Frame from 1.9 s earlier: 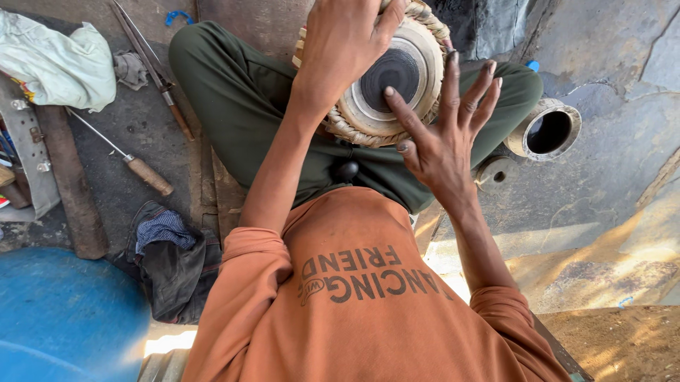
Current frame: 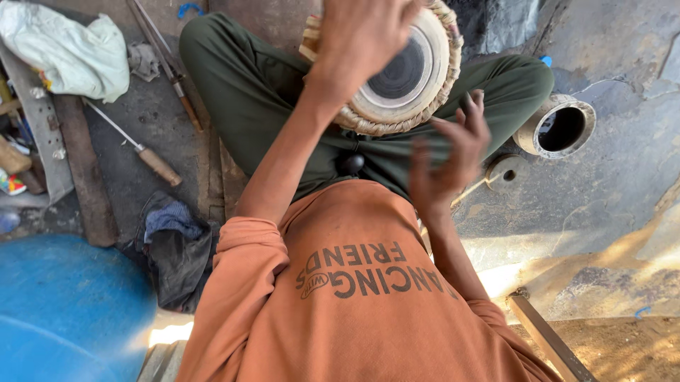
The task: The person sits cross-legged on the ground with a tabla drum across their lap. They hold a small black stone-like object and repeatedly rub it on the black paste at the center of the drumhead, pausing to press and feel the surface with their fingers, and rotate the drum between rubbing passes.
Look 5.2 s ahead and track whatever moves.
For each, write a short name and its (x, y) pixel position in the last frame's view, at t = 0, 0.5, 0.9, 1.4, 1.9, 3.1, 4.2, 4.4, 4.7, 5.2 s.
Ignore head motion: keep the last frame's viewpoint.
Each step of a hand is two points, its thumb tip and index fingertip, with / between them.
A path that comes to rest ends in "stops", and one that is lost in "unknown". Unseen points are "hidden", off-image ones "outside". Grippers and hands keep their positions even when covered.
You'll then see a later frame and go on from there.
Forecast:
tabla drum: hidden (389, 52) (389, 52) (398, 54) (424, 45) (391, 47) (371, 55) (368, 60) (373, 51) (376, 50)
right hand: (428, 129)/(440, 114) (503, 115)/(489, 124) (509, 38)/(531, 29) (291, 67)/(281, 20) (345, 82)/(342, 42) outside (423, 7)/outside outside outside outside

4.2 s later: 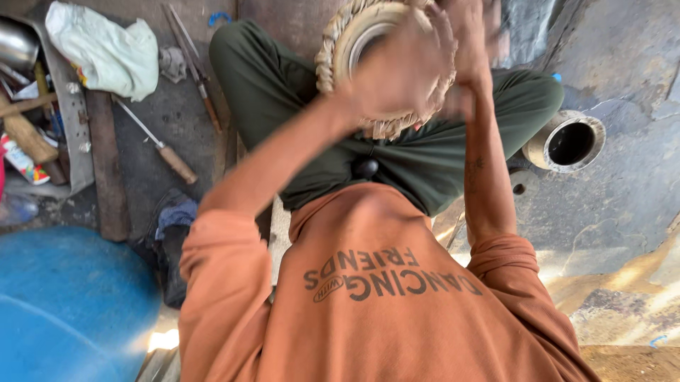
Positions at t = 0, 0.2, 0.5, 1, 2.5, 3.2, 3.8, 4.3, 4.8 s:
tabla drum: (387, 66) (384, 68) (388, 61) (392, 61) (411, 67) stops
smooth black polishing stone: (367, 168) (367, 168) (367, 168) (367, 168) hidden (372, 167) (357, 169) (383, 157) (375, 105)
left hand: (458, 93)/(468, 32) (436, 67)/outside (452, 113)/(492, 38) (459, 81)/(510, 8) (375, 175)/(375, 156) (374, 174)/(372, 150) (362, 160)/(362, 144) (388, 123)/(395, 148) (369, 62)/(382, 87)
right hand: (437, 23)/outside (423, 14)/outside (447, 1)/outside outside (401, 151)/(447, 98) (391, 137)/(421, 85) (427, 135)/(501, 93) (488, 114)/(499, 93) (538, 82)/(530, 54)

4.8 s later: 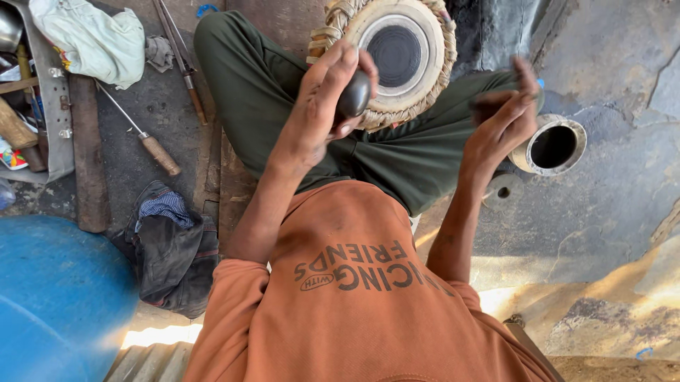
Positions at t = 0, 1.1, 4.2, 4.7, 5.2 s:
left hand: (350, 53)/(365, 80) (416, 44)/(407, 40) (431, 50)/(423, 61) (422, 9)/(416, 26) (379, 31)/(368, 43)
right hand: (520, 84)/(512, 56) (449, 79)/(454, 52) (447, 78)/(451, 49) (447, 73)/(449, 48) (453, 71)/(454, 47)

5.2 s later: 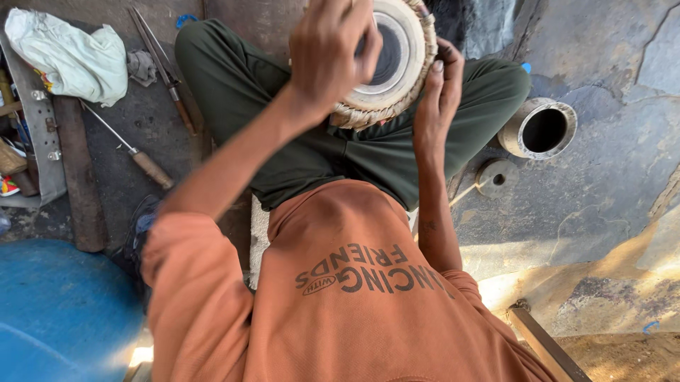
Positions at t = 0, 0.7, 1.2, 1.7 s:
tabla drum: (374, 56) (388, 66) (379, 57) (379, 57)
smooth black polishing stone: hidden hidden (458, 123) (440, 155)
left hand: (362, 28)/(352, 41) (343, 13)/(342, 5) (469, 85)/(479, 21) (456, 104)/(487, 46)
right hand: (439, 62)/(438, 38) (390, 53)/(411, 20) (497, 89)/(523, 76) (431, 148)/(445, 138)

